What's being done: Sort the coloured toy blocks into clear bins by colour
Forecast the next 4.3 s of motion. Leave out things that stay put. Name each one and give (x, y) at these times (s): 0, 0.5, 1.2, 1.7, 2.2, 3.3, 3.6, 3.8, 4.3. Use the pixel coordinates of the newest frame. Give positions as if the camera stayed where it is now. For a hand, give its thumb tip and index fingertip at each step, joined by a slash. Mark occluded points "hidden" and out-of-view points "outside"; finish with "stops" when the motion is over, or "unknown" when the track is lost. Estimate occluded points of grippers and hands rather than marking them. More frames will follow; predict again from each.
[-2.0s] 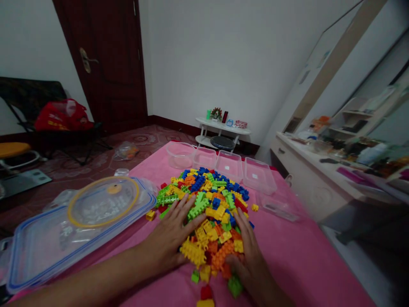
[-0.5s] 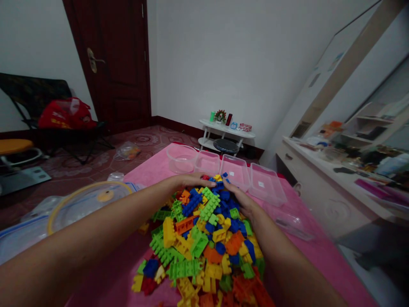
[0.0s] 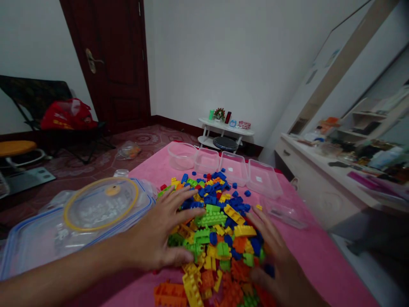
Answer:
pile of coloured toy blocks: (212, 235) (213, 222) (213, 212) (217, 212) (214, 207) (219, 209) (221, 210) (221, 205) (216, 201)
left hand: (190, 261)/(205, 213) (213, 258)/(222, 209) (225, 219)/(218, 188) (198, 214)/(206, 195) (162, 286)/(177, 224) (222, 210)/(222, 193) (222, 209)/(221, 192) (221, 208)/(221, 191) (210, 201)/(222, 194)
right hand: (246, 268)/(249, 219) (226, 226)/(234, 199) (238, 211)/(243, 195) outside/(174, 300) (207, 242)/(201, 229) (249, 223)/(243, 207) outside outside (222, 230)/(219, 222)

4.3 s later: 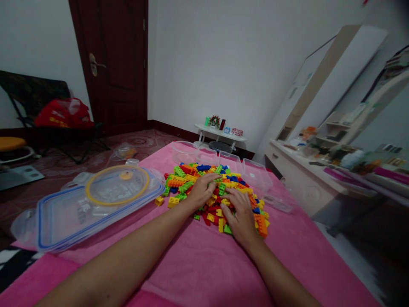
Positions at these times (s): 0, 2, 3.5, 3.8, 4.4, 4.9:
right hand: (225, 205)/(222, 200) (299, 244)/(293, 233) unknown

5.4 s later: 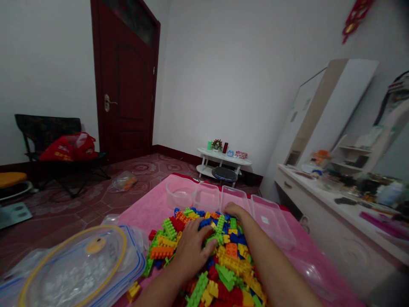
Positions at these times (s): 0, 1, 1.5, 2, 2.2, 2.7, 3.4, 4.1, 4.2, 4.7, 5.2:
pile of coloured toy blocks: (210, 254) (213, 268) (216, 284) (215, 276) stops
small orange block: hidden hidden hidden (260, 261) (259, 262) (276, 256) (305, 270) stops
small yellow block: hidden hidden hidden hidden hidden hidden (260, 252) (267, 237) (257, 227) (231, 222) (244, 210)
narrow yellow block: hidden hidden hidden (244, 228) (244, 228) (244, 228) (244, 228) (244, 228) (244, 228) (227, 223) (239, 206)
left hand: (216, 241)/(215, 231) (209, 229)/(209, 216) (228, 257)/(225, 239) outside/(252, 276) (237, 303)/(248, 273) (238, 298)/(239, 269) (239, 296)/(240, 270) stops

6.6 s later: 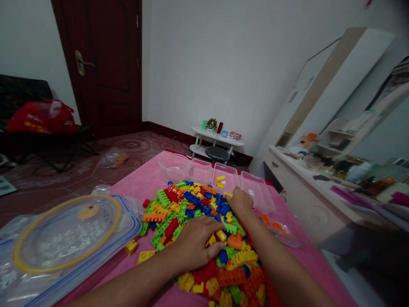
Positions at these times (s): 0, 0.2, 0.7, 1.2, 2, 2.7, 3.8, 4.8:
long yellow block: hidden hidden hidden (248, 198) (224, 221) (222, 224) hidden hidden
studded orange block: hidden hidden hidden hidden hidden (193, 185) (299, 206) (283, 226)
left hand: (224, 245)/(227, 230) (224, 246)/(227, 230) (225, 246)/(227, 230) (224, 234)/(226, 221) (178, 193)/(181, 190) (190, 184)/(192, 179) (225, 226)/(229, 223) (211, 219)/(223, 213)
right hand: (230, 195)/(236, 193) (236, 197)/(235, 191) (232, 201)/(231, 201) (249, 196)/(247, 194) (231, 213)/(229, 216) (215, 190)/(212, 186) (288, 205)/(297, 202) (246, 247)/(232, 230)

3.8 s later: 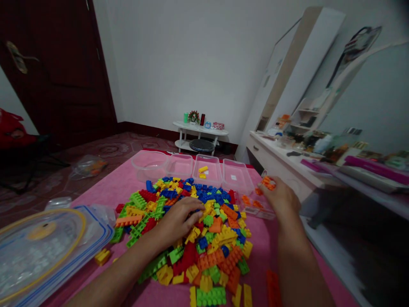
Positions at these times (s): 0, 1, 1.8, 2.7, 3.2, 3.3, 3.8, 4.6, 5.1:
studded orange block: (269, 182) (255, 203) hidden hidden hidden hidden hidden hidden hidden
handful of orange blocks: hidden (218, 217) (243, 182) (249, 201) stops
long orange block: (273, 287) (273, 287) (273, 287) (271, 295) (255, 246) (253, 238) (242, 204) (236, 199) hidden
left hand: (202, 214)/(207, 210) (189, 210)/(201, 203) (192, 215)/(201, 208) (192, 214)/(200, 208) (193, 214)/(200, 208) (193, 214)/(200, 208) (192, 214)/(200, 208) (185, 188)/(191, 188) (131, 157)/(139, 155)
right hand: (261, 183)/(269, 179) (224, 229)/(211, 217) (240, 185)/(241, 182) (267, 284)/(266, 269) unknown

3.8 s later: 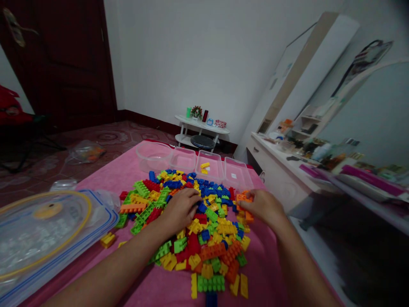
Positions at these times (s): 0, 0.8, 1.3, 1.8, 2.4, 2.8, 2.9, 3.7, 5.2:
pile of coloured toy blocks: (192, 220) (192, 220) (195, 225) (199, 216) (191, 223) stops
green toy blocks: hidden hidden hidden hidden hidden (205, 200) (208, 199) (223, 176) (221, 185)
long green block: hidden hidden hidden hidden (180, 185) (183, 185) (182, 184) (203, 178) (219, 186)
left hand: (196, 206)/(203, 201) (192, 181)/(196, 182) (143, 145)/(150, 144) (156, 157)/(161, 158) (160, 213)/(165, 203) (176, 184)/(175, 184) (179, 181)/(180, 178) (207, 174)/(206, 177) (191, 165)/(193, 166)
right hand: (242, 201)/(248, 203) (199, 214)/(196, 207) (102, 298)/(96, 276) (168, 226)/(165, 230) (204, 201)/(202, 206) (211, 195)/(207, 196) (215, 192)/(212, 193) (218, 179)/(222, 170) (223, 180)/(225, 180)

